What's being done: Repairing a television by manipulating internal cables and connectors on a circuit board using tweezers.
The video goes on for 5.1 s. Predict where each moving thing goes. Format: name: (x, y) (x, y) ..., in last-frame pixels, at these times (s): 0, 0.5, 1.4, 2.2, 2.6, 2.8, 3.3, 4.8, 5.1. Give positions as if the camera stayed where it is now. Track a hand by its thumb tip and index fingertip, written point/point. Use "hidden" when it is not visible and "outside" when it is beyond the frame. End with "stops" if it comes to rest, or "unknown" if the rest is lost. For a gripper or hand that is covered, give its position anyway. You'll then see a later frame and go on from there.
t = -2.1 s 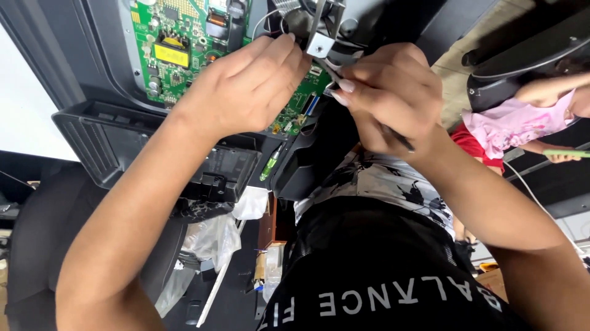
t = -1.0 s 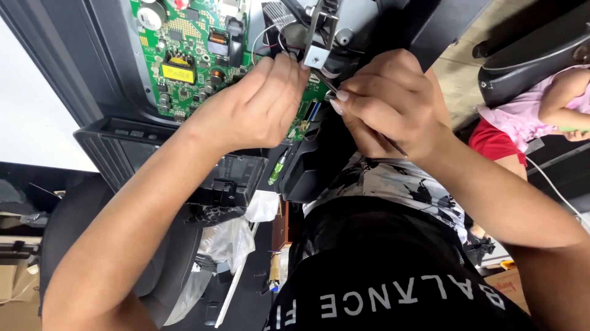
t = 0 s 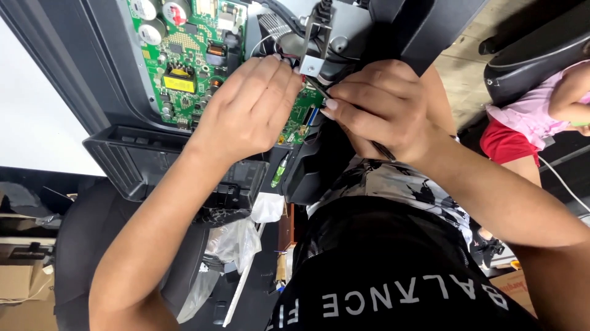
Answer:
black metal tweezers: (351, 118) (351, 116) (350, 120) (350, 126) (336, 103) (342, 115) (348, 138) (347, 128) (348, 127)
thin cable with red connector: (291, 59) (292, 62) hidden hidden hidden hidden (292, 79) (285, 73) (283, 80)
left hand: (301, 83)/(296, 76) (302, 81)/(292, 76) (299, 77)/(294, 69) (281, 77)/(287, 60) (286, 77)/(290, 68) (301, 81)/(287, 69) (297, 96)/(289, 74) (290, 88)/(285, 82) (277, 80)/(273, 83)
right hand: (334, 104)/(333, 108) (333, 99)/(331, 104) (331, 108)/(335, 104) (326, 118)/(326, 112) (312, 101)/(308, 91) (318, 109)/(307, 102) (313, 123)/(312, 122) (305, 109)/(309, 109) (307, 104)/(311, 104)

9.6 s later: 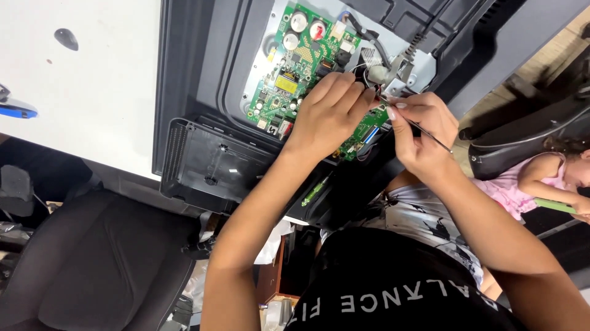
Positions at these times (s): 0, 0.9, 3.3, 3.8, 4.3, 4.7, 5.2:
black metal tweezers: (415, 125) (517, 108) (411, 127) (410, 134) (411, 132) (410, 131) (416, 125)
thin cable with red connector: (373, 89) (377, 95) (377, 101) (380, 100) stops
left hand: (383, 96)/(368, 94) (359, 124)/(353, 121) (357, 90)/(353, 86) unknown
right hand: (388, 108)/(397, 110) (509, 98)/(483, 105) (402, 126)/(398, 114) (399, 132)/(393, 118) (401, 128)/(393, 116) (399, 128)/(393, 115) (409, 123)/(402, 111)

